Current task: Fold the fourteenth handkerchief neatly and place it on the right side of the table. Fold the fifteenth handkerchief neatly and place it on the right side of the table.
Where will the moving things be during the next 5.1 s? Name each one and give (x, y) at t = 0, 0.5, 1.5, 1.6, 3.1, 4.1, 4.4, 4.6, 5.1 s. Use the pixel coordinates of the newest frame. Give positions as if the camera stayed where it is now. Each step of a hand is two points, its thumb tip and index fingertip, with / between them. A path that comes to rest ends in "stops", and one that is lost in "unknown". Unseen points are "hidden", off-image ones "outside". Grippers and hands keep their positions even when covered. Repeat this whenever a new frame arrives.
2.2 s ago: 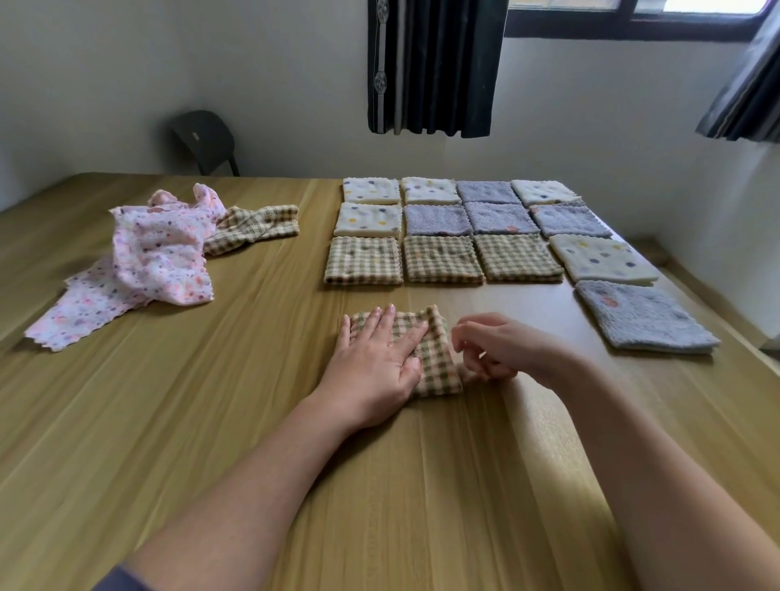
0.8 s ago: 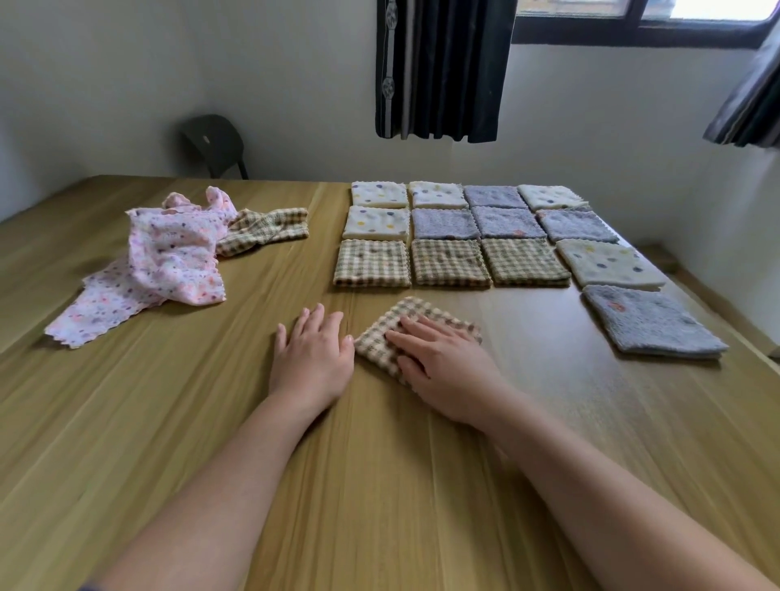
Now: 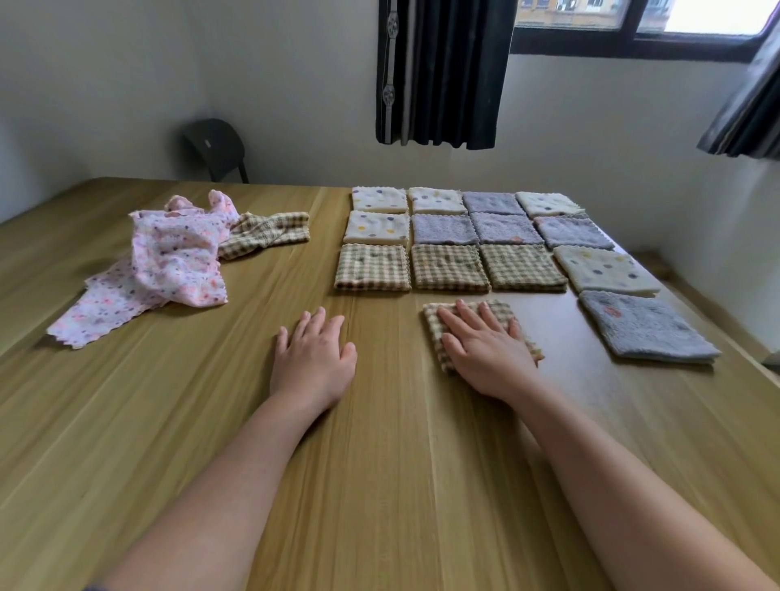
brown checkered handkerchief: (478, 333) (534, 321) (550, 319) stops
pink dotted handkerchief: (183, 264) (183, 264) (181, 250) (178, 254) (401, 312) (410, 242) (425, 242) (423, 361) (412, 345)
left hand: (346, 337)/(336, 307) (347, 338)/(337, 308) (219, 307)/(219, 283) (208, 299)/(207, 284) (370, 226)/(356, 230) (298, 93)/(306, 108) (301, 205)/(313, 210) (309, 343)/(310, 349) (311, 309)/(314, 314)
right hand: (444, 331)/(439, 304) (498, 316)/(493, 293) (324, 292)/(318, 287) (287, 282)/(284, 280) (413, 262)/(407, 242) (497, 189)/(505, 198) (519, 269)/(539, 258) (507, 381)/(500, 367) (482, 312)/(488, 320)

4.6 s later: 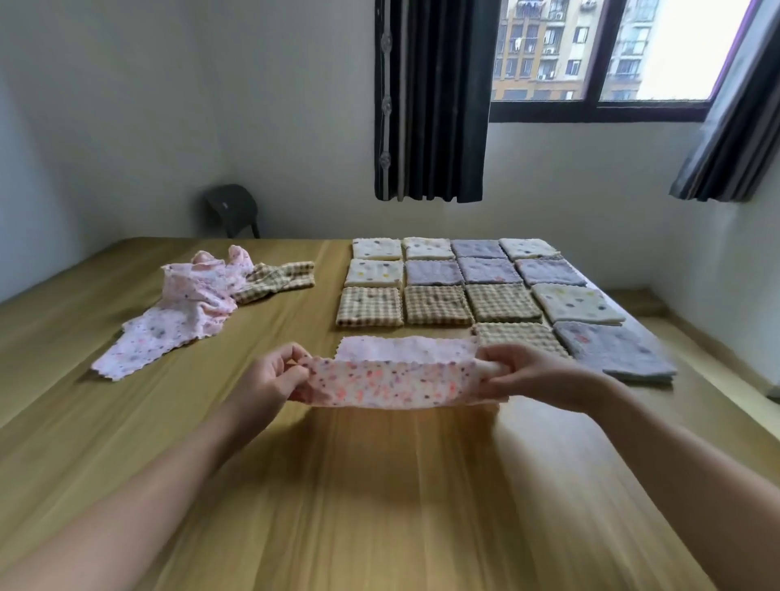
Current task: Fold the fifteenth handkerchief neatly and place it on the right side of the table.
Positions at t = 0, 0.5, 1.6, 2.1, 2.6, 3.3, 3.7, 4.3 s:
pink dotted handkerchief: (402, 375) (400, 372) (396, 378) (386, 389) (396, 375) (399, 369) (397, 363) (413, 366)
left hand: (312, 369)/(313, 374) (315, 344)/(317, 348) (379, 379)/(372, 342) (366, 368)/(360, 367) (379, 382)/(360, 385) (356, 397)/(375, 365) (380, 331)/(380, 349) (386, 330)/(376, 349)
right hand: (475, 394)/(474, 387) (460, 343)/(466, 350) (399, 377)/(400, 345) (409, 374)/(400, 369) (416, 406)/(384, 363) (420, 361)/(409, 360) (429, 344)/(419, 356) (439, 348)/(446, 366)

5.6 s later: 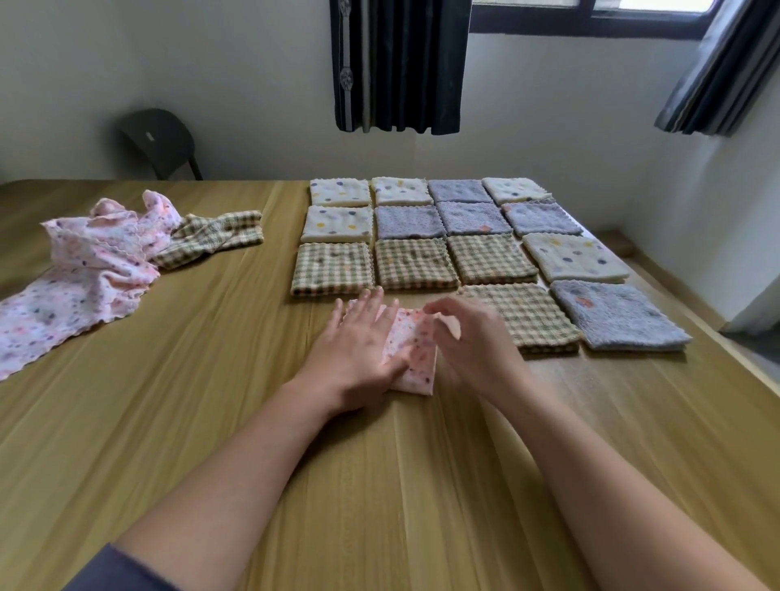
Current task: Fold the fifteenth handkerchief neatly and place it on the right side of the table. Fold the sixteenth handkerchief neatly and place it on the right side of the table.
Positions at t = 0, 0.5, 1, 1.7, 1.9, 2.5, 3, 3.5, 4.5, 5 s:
pink dotted handkerchief: (407, 349) (383, 346) (382, 344) (419, 327) (423, 326) stops
pink dotted handkerchief: (101, 252) (101, 252) (101, 252) (101, 252) (101, 252) (101, 252) (101, 252) (89, 243) (268, 292) (354, 383)
left hand: (410, 345)/(397, 293) (364, 352)/(348, 307) (352, 349)/(355, 311) (341, 344)/(331, 309) (342, 344)/(333, 309) (342, 344)/(332, 310) (175, 305)/(162, 268) (158, 296)/(146, 264) (241, 273)/(247, 275) (242, 341)/(259, 304)
right hand: (431, 321)/(422, 313) (409, 337)/(406, 308) (393, 341)/(379, 315) (405, 336)/(392, 316) (410, 335)/(398, 320) (402, 330)/(390, 306) (276, 310)/(262, 284) (140, 215)/(146, 216) (312, 161)/(301, 173) (447, 217)/(449, 225)

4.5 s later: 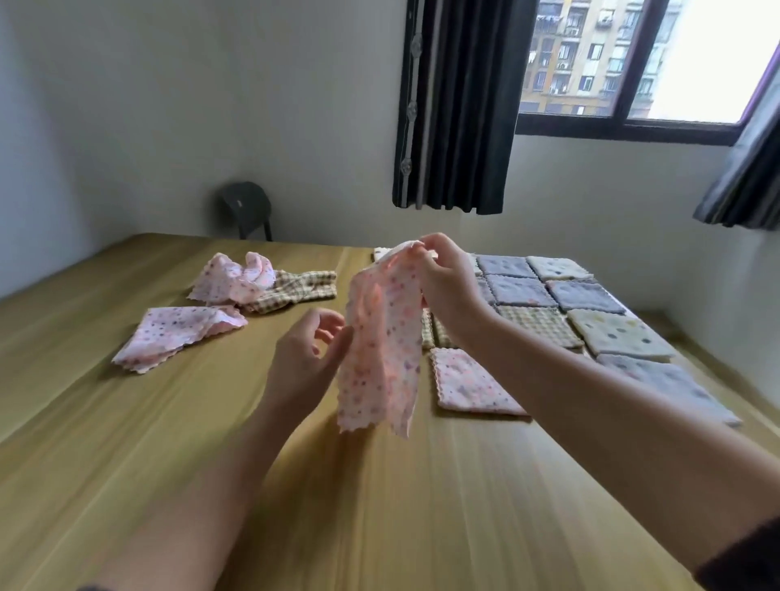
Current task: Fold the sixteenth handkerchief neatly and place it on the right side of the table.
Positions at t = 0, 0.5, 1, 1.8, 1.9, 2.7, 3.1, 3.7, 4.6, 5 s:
pink dotted handkerchief: (384, 341) (470, 413) (441, 513) (431, 542) (434, 551) outside (415, 511) (412, 492) (345, 510) (364, 502)
left hand: (358, 325)/(350, 326) (392, 374)/(388, 350) (402, 423)/(399, 384) (397, 514)/(400, 453) (391, 551)/(395, 479) outside/(304, 586) (312, 440)/(318, 454) (321, 439)/(322, 407) (313, 483)/(282, 510) (353, 587)/(345, 552)
right hand: (414, 244)/(405, 252) (521, 295)/(526, 302) (505, 388)/(510, 381) (460, 491)/(439, 433) (462, 538)/(439, 463) outside (503, 455)/(516, 474) (482, 436)/(489, 406) (380, 461)/(371, 455) (410, 444)/(379, 419)

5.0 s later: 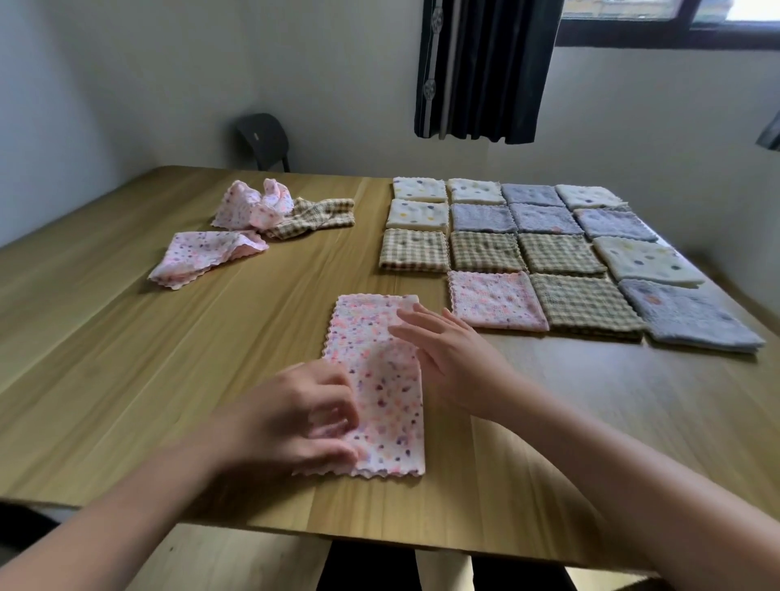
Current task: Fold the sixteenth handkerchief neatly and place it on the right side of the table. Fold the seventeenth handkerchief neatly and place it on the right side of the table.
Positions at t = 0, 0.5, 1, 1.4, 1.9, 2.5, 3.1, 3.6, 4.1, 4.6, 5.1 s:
pink dotted handkerchief: (372, 384) (372, 371) (374, 337) (380, 326) (382, 326) (391, 332) (381, 320) (391, 314) (402, 297) (396, 301) (396, 301)
pink dotted handkerchief: (269, 203) (269, 203) (269, 203) (269, 203) (269, 203) (269, 203) (269, 203) (269, 203) (269, 203) (269, 203) (250, 204)
left hand: (362, 447)/(356, 423) (360, 431)/(364, 391) (344, 325)/(343, 334) (342, 294)/(333, 317) (335, 293)/(329, 281) (411, 334)/(400, 293) (349, 304)/(337, 270) (321, 291)/(317, 271) (322, 290)/(317, 271) (255, 263)/(247, 245) (255, 260)/(245, 245)
right hand: (417, 347)/(388, 325) (408, 392)/(387, 383) (410, 312)/(397, 331) (411, 306)/(416, 303) (402, 314)/(409, 331) (448, 308)/(435, 319) (396, 335)/(384, 332) (363, 324)/(351, 297) (366, 296)/(369, 274) (307, 250)/(308, 231) (268, 193)/(267, 193)

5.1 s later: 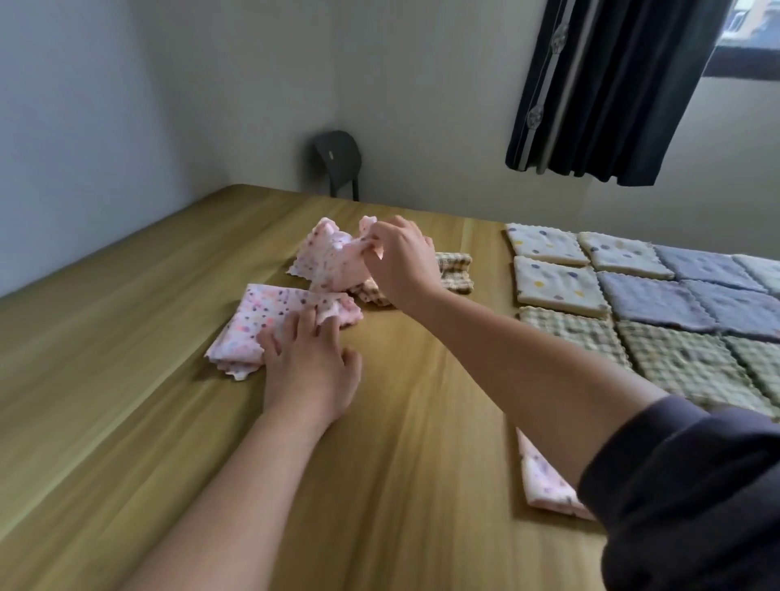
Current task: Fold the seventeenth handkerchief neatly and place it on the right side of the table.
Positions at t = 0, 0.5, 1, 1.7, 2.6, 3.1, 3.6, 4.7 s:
pink dotted handkerchief: (347, 258) (498, 306) (777, 477) outside outside outside outside outside
left hand: (346, 339)/(332, 311) (441, 293)/(385, 255) (552, 295)/(568, 310) (599, 456)/(606, 499) outside outside outside outside
right hand: (373, 244)/(369, 243) (536, 156)/(544, 170) outside outside outside outside outside outside

